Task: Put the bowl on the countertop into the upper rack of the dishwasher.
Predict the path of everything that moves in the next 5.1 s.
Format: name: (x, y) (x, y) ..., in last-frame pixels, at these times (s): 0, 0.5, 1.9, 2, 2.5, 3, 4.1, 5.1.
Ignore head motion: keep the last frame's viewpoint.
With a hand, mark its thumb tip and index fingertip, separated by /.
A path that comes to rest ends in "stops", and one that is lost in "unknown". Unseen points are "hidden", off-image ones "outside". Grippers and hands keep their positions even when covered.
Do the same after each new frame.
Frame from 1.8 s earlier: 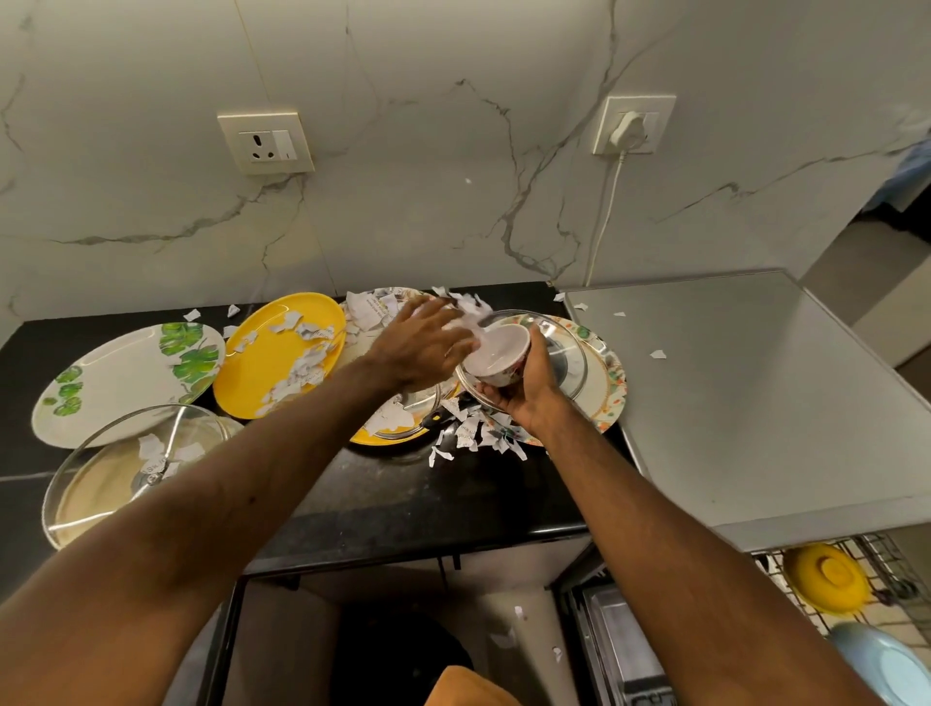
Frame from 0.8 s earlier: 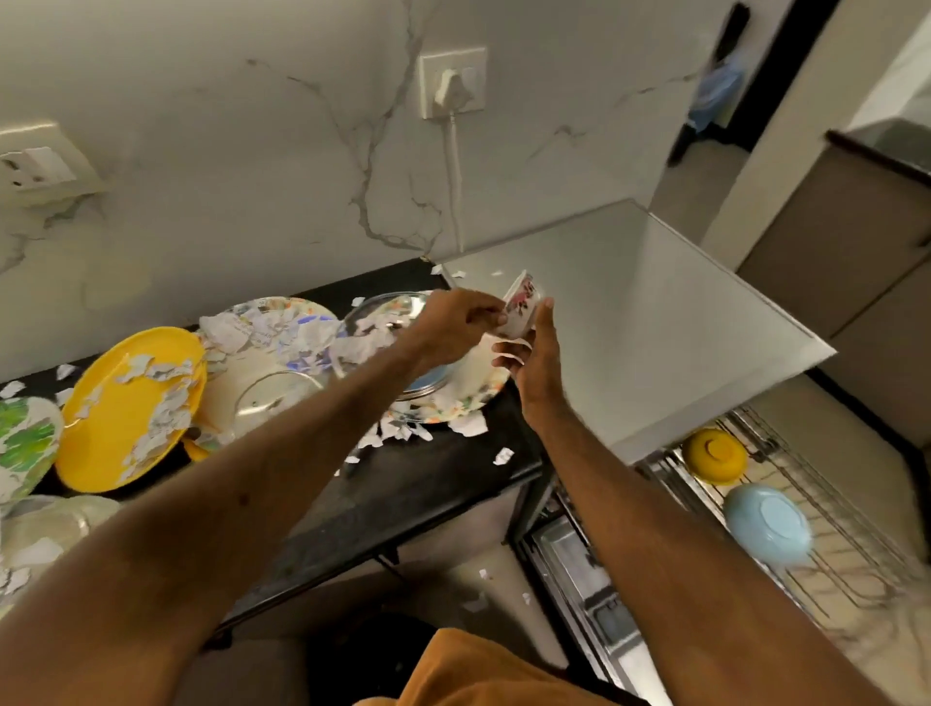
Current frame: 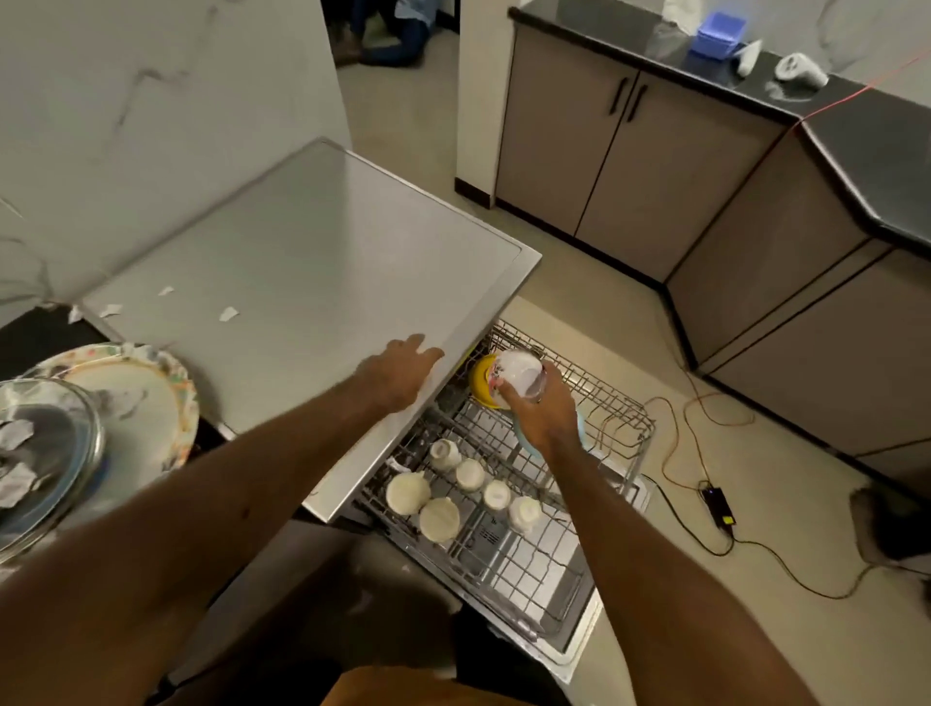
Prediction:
small white floral bowl: (516, 374) (483, 418) (470, 425) stops
left hand: (403, 383)/(439, 353) (392, 397)/(445, 326) (391, 398)/(443, 325) (391, 401)/(436, 332) (331, 421)/(349, 364) outside outside outside
right hand: (498, 382)/(538, 362) (482, 426)/(495, 386) (479, 404)/(479, 391) (466, 389)/(477, 390) (357, 395)/(370, 391) (86, 552)/(119, 539) (106, 621)/(38, 616) (96, 625)/(51, 610)

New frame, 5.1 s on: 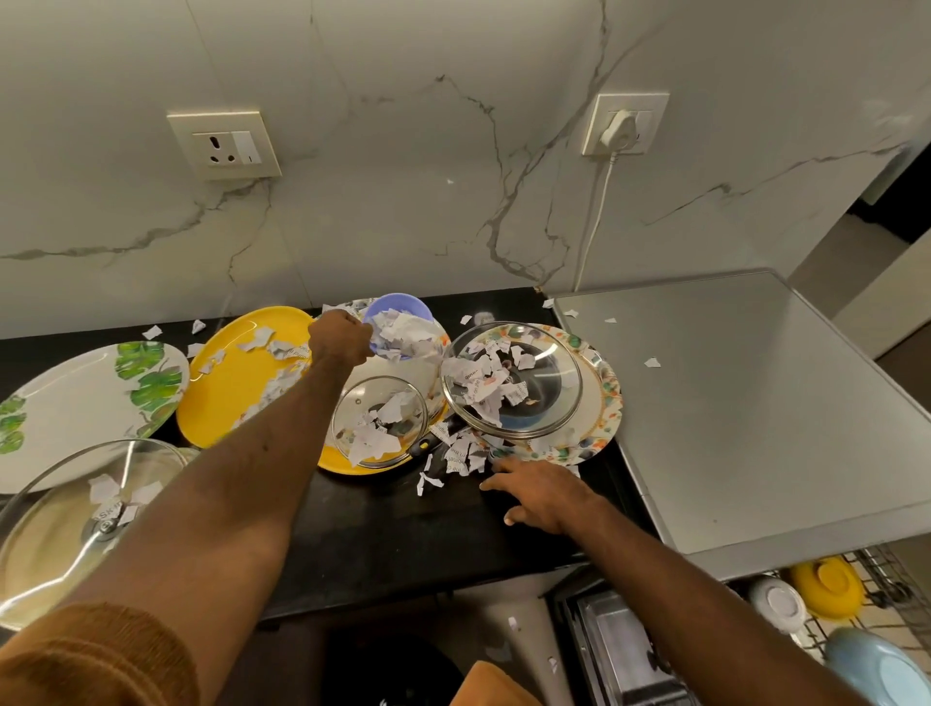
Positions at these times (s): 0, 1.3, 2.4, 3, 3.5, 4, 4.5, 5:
small lavender plastic bowl: (399, 322) (536, 372) (622, 409) (919, 575) (910, 678) (821, 672) (810, 666) (815, 677)
left hand: (366, 331)/(359, 344) (523, 380)/(529, 382) (609, 424)/(595, 402) (871, 567)/(863, 552) (828, 564)/(875, 536) (826, 537)/(888, 529) (814, 536)/(883, 531) (835, 545)/(848, 514)
right hand: (510, 519)/(484, 484) (504, 392)/(531, 360) (591, 437)/(642, 397) (895, 581)/outside (896, 699)/outside (838, 696)/(847, 648) (824, 698)/(832, 638) (870, 565)/(898, 526)

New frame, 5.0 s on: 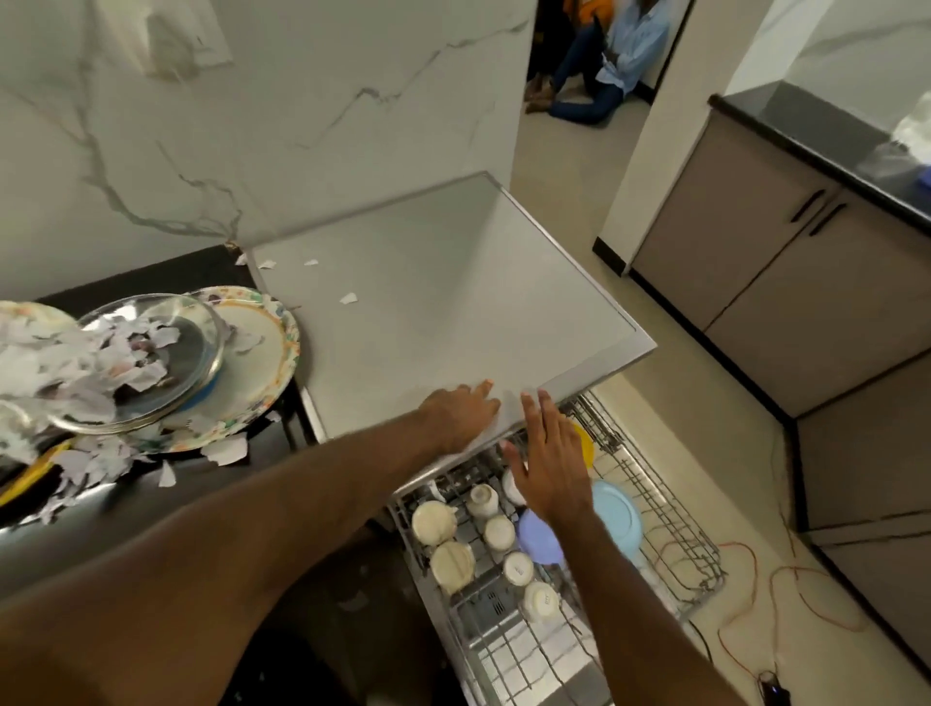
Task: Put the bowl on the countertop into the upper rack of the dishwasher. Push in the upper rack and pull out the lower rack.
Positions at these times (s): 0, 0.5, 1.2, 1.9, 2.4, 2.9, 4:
upper dishwasher wire rack: (560, 553) (560, 553) (560, 553) (560, 553) (560, 553) (560, 553) (549, 535)
left hand: (474, 431)/(494, 397) (383, 480)/(388, 464) (367, 518)/(375, 482) (421, 496)/(408, 456) (415, 471)/(399, 454) (444, 525)/(404, 487) outside/(545, 700)
right hand: (506, 439)/(529, 396) (461, 438)/(483, 439) (459, 445)/(471, 449) (447, 447)/(467, 426) (485, 456)/(460, 414) (517, 499)/(489, 458) (627, 647)/(609, 638)

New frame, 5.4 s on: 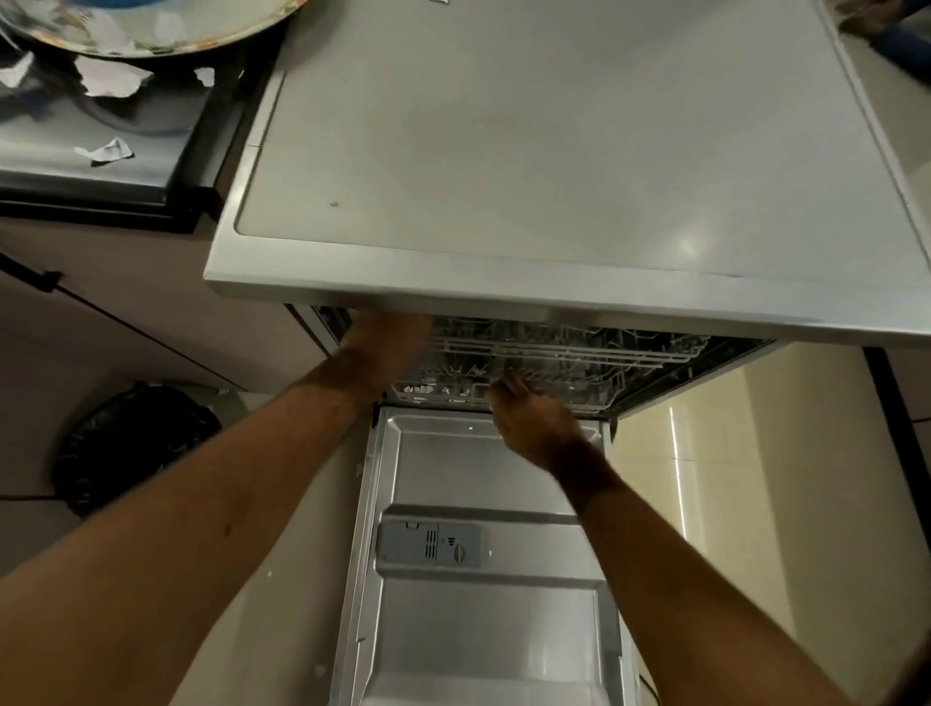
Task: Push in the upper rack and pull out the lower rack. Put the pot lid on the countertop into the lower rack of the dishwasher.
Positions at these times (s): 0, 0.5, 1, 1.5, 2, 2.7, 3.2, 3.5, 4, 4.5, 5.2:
lower dishwasher wire rack: (502, 390) (514, 390) (508, 410) (499, 435) (496, 451) (497, 473) (498, 475) (517, 462) stops
right hand: (502, 410)/(495, 391) (495, 415)/(503, 373) (504, 487)/(500, 436) (504, 590)/(502, 525) (502, 645)/(504, 573) (505, 693)/(501, 615) (496, 681)/(507, 606) (478, 616)/(512, 548) (336, 638)/(407, 515) outside/(57, 467) outside

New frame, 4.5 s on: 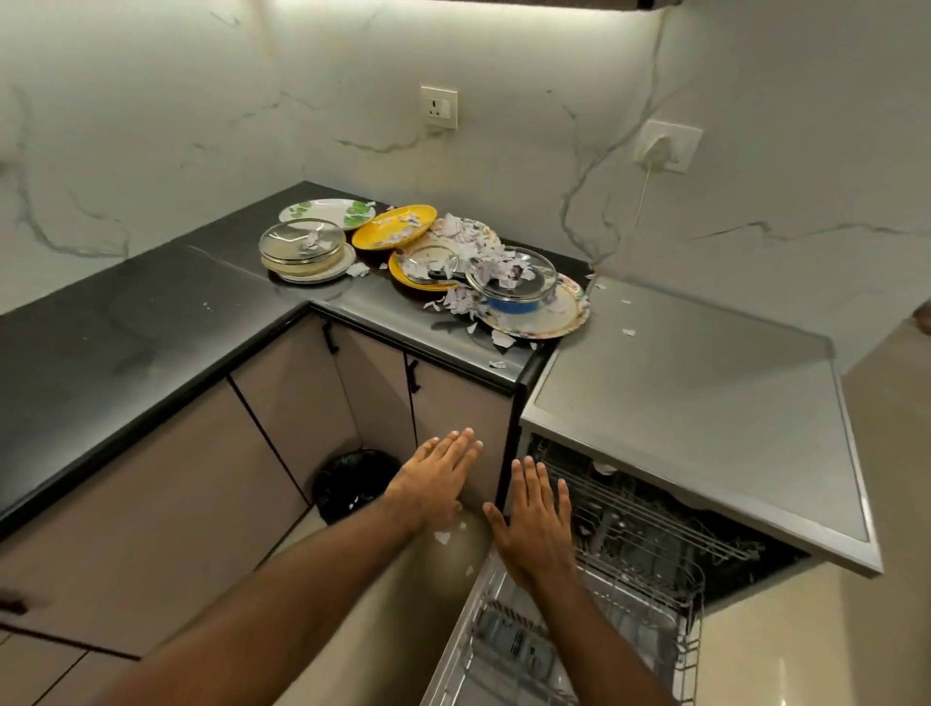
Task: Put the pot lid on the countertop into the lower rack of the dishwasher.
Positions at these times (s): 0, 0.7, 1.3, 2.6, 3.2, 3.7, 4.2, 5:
glass pot lid with black knob: (511, 272) (511, 272) (511, 272) (512, 274) (505, 255) (498, 249) (500, 250) (501, 262)
left hand: (459, 494)/(473, 432) (339, 438)/(358, 380) (419, 354)/(437, 313) (491, 248)/(503, 234) (501, 242)/(514, 229) (497, 240)/(512, 234) (507, 240)/(513, 220) (485, 246)/(489, 241)
right hand: (486, 498)/(518, 457) (368, 437)/(413, 407) (449, 353)/(485, 332) (521, 289)/(523, 295) (522, 261)/(526, 268) (520, 251)/(522, 258) stops

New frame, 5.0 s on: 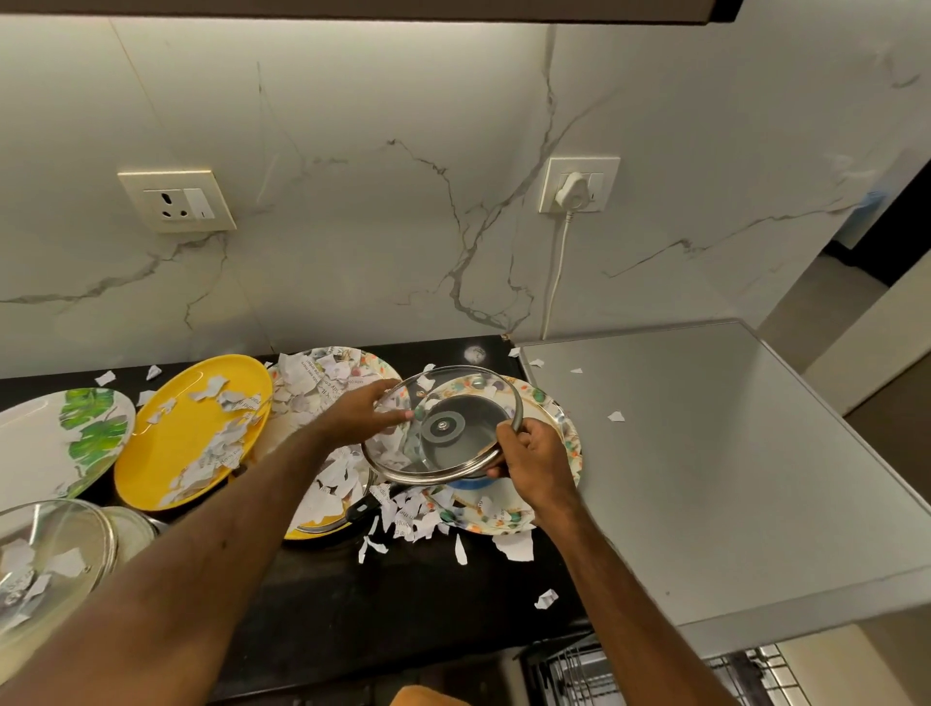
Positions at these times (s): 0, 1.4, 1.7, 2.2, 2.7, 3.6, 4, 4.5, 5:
glass pot lid with black knob: (442, 424) (475, 338) (509, 366) (534, 406) (737, 600) outside outside (682, 645) (645, 637)
left hand: (407, 411)/(394, 389) (451, 320)/(462, 298) (482, 348)/(499, 325) (499, 340)/(498, 341) (636, 513)/(628, 522) outside outside (647, 668)/(648, 654) (626, 646)/(622, 631)
right hand: (499, 422)/(497, 430) (514, 414)/(517, 407) (517, 407)/(537, 399) (605, 426)/(585, 427) (790, 579)/(765, 568) outside outside (738, 680)/(718, 682) (730, 673)/(721, 679)

